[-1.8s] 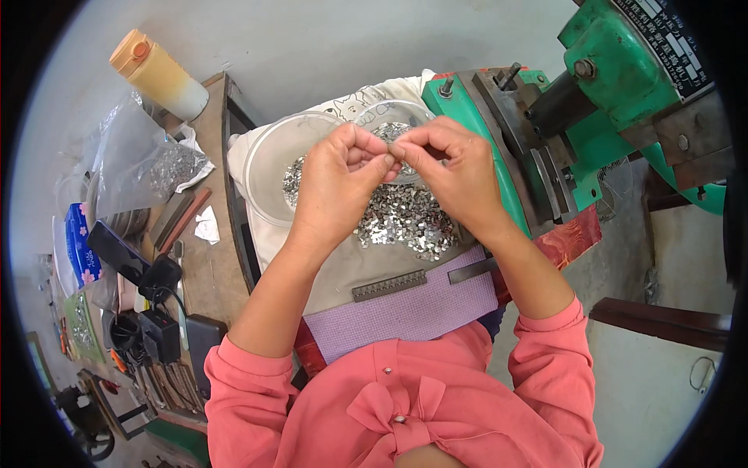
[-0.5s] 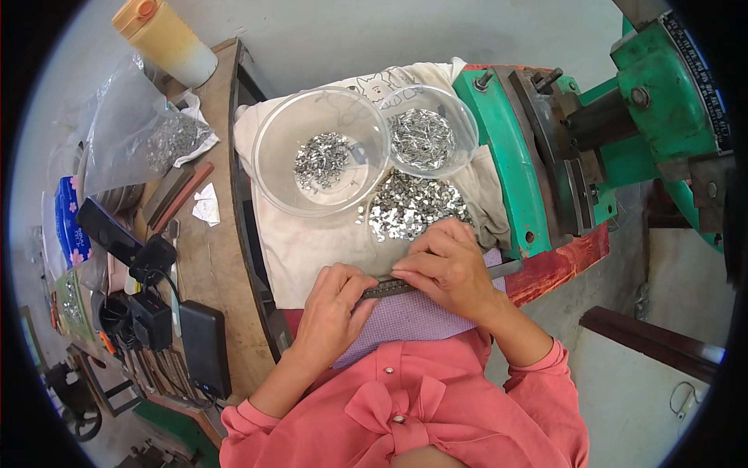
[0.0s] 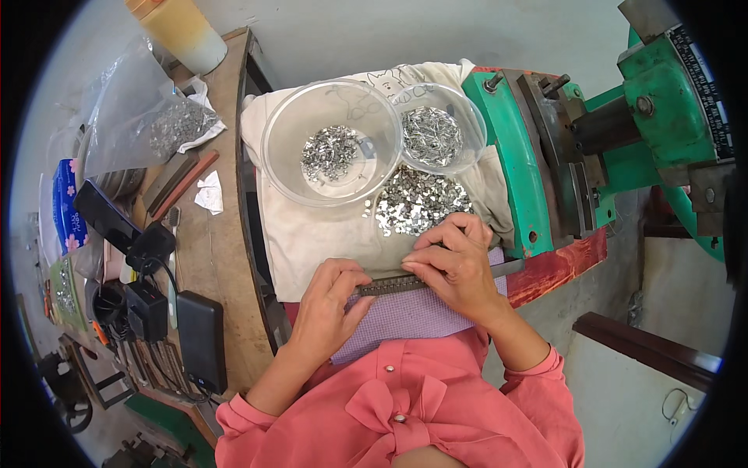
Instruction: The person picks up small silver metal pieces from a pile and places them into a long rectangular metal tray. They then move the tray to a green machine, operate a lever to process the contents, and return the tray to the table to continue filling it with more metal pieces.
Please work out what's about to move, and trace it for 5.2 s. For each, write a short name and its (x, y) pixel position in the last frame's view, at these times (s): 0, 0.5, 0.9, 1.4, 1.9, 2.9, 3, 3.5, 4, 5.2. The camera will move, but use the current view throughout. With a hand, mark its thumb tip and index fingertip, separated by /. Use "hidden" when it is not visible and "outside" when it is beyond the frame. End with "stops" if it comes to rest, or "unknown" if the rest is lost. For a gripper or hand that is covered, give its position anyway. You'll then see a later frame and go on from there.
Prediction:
long slotted metal tray: (393, 284) (383, 286) (377, 286) (377, 285) (374, 287) (377, 285) (377, 286) (386, 284) (387, 285) (394, 286)
left hand: (370, 300)/(365, 280) (355, 301)/(344, 284) (361, 303)/(349, 290) stops
right hand: (407, 268)/(411, 260) (374, 283)/(377, 276) (373, 284)/(378, 276) (371, 286)/(372, 274) (374, 288)/(378, 279) (377, 288)/(382, 276) (381, 287)/(388, 277) (390, 284)/(399, 276) (390, 286)/(398, 276) (404, 283)/(409, 274)

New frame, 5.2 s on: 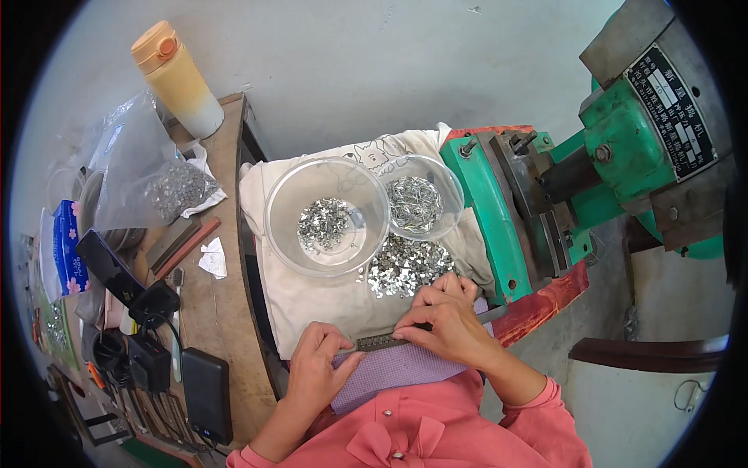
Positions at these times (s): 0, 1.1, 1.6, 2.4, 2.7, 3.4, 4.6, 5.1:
left hand: (357, 357)/(345, 347) (355, 358)/(344, 347) (355, 358)/(343, 347) (355, 358)/(343, 347) (354, 359)/(343, 347) (341, 349)/(334, 340) (345, 345)/(343, 333) (342, 343)/(339, 335)
right hand: (397, 338)/(401, 329) (409, 334)/(414, 326) (415, 332)/(421, 324) (420, 326)/(426, 319) (426, 324)/(428, 319) (408, 334)/(411, 323) (369, 342)/(370, 334) (409, 239)/(413, 233)

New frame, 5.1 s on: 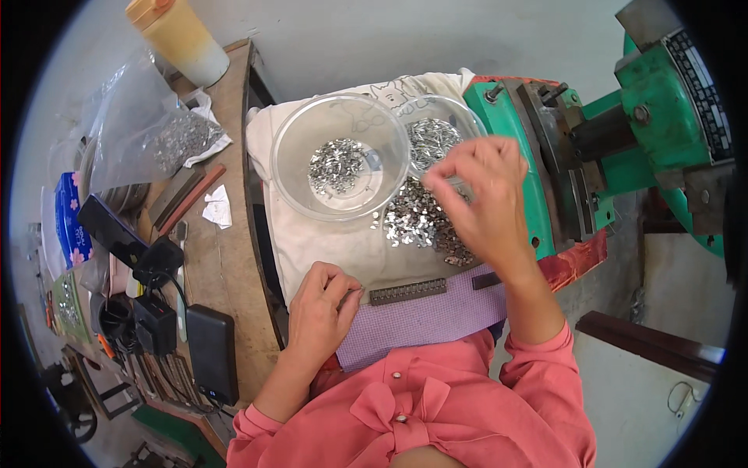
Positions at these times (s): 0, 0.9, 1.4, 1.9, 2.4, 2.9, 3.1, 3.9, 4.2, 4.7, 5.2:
flat dark metal cover bar: (490, 280) (490, 280) (504, 278) (503, 275) (496, 284) (415, 300) (400, 298) (407, 298) (407, 297) (405, 295) (403, 292)
left hand: (354, 295)/(351, 287) (352, 293)/(348, 287) (357, 292)/(354, 287) (351, 307)/(347, 301) (165, 322)/(162, 324) (344, 304)/(337, 305) (361, 302)/(353, 304) (369, 307)/(357, 309) unknown
right hand: (430, 184)/(436, 177) (502, 303)/(506, 288) (514, 292)/(523, 266) (509, 286)/(515, 268) (498, 292)/(507, 276) (434, 308)/(436, 289) (421, 307)/(419, 288) (437, 309)/(438, 289) (437, 307)/(438, 289) (436, 304)/(437, 283) (437, 305)/(441, 283)

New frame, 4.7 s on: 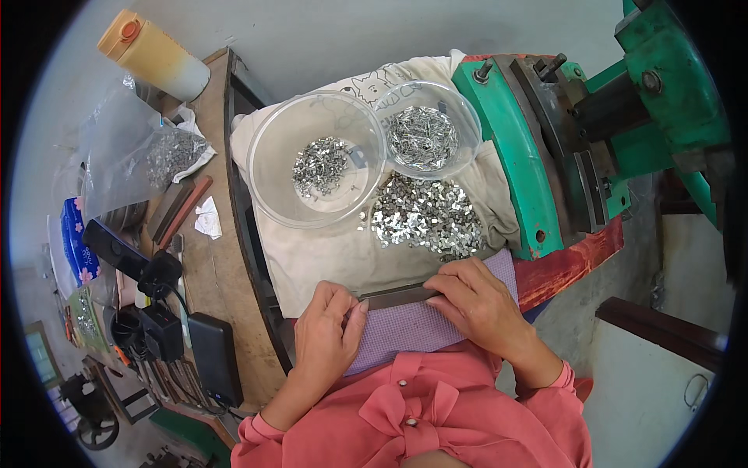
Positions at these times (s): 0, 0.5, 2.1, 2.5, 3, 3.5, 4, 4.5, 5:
long slotted metal tray: (396, 292) (395, 300) (598, 224) (599, 257) (573, 181) (575, 180) (573, 177) (580, 198) (580, 198)
flat dark metal cover bar: (396, 298) (395, 295) (597, 221) (598, 254) (574, 180) (576, 180) (576, 175) (583, 196) (583, 196)
left hand: (364, 307)/(352, 310) (366, 310)/(352, 312) (572, 190)/(580, 181) (587, 215)/(585, 208) (566, 240)/(582, 216) (559, 240)/(585, 212) (558, 237)/(585, 214) (553, 240)/(564, 160) (558, 240)/(553, 151)
right hand: (434, 305)/(432, 284) (434, 306)/(436, 283) (591, 249)/(609, 243) (588, 271)/(605, 266) (573, 247)/(590, 232) (588, 193)/(587, 181) (591, 184)/(581, 184) (642, 209)/(647, 190) unknown

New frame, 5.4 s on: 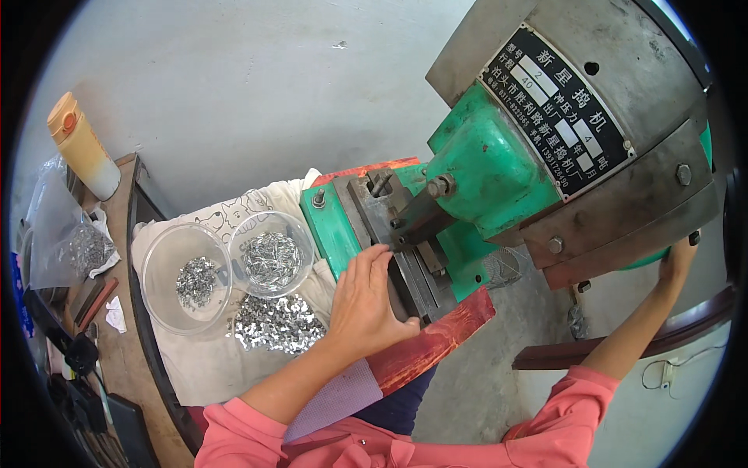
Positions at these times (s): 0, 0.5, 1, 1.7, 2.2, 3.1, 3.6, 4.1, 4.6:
green press handwheel: (654, 255) (709, 151) hidden hidden hidden (676, 241) (641, 262) stops
sliding steel die block: (414, 285) (409, 252) (406, 255) (410, 252) (411, 252) (408, 288) stops
left hand: (409, 318)/(388, 252) (402, 276)/(379, 214) (401, 276)/(378, 213) (403, 272)/(381, 212) (402, 273)/(378, 211) (401, 316)/(382, 252) (392, 318)/(375, 253) (373, 338)/(365, 282) (388, 363)/(384, 315)
right hand: (690, 211)/(683, 199) (704, 143)/(689, 131) (654, 242)/(655, 232) (694, 183)/(687, 172) (658, 237)/(657, 223) (656, 239)/(649, 223) (464, 268)/(451, 271) (434, 261)/(430, 272) (448, 291)/(458, 287)

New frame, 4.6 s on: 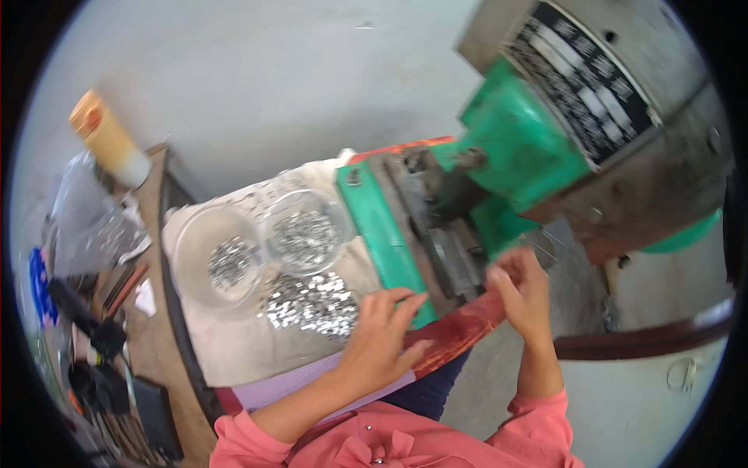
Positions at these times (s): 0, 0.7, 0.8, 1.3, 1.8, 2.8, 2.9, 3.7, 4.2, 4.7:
long slotted metal tray: (452, 263) (474, 274) (474, 274) (452, 328) (323, 252) (348, 388) (347, 388) (333, 382) stops
flat dark metal cover bar: (456, 261) (477, 273) (477, 273) (448, 328) (303, 254) (411, 356) (417, 350) (387, 350) stops
left hand: (424, 345)/(422, 294) (443, 349)/(444, 308) (441, 350)/(442, 308) (420, 301)/(431, 294) (283, 276)/(288, 247) (329, 398)/(340, 403) (326, 396)/(330, 394) (265, 369)/(261, 363) stops
right hand: (488, 271)/(498, 268) (476, 303)/(484, 290) (482, 305)/(487, 289) (477, 344)/(479, 323) (337, 251)/(333, 201) (439, 348)/(441, 342) (442, 341)/(445, 329) (316, 362)/(316, 355) (317, 360)/(321, 353) (319, 261)/(317, 256)

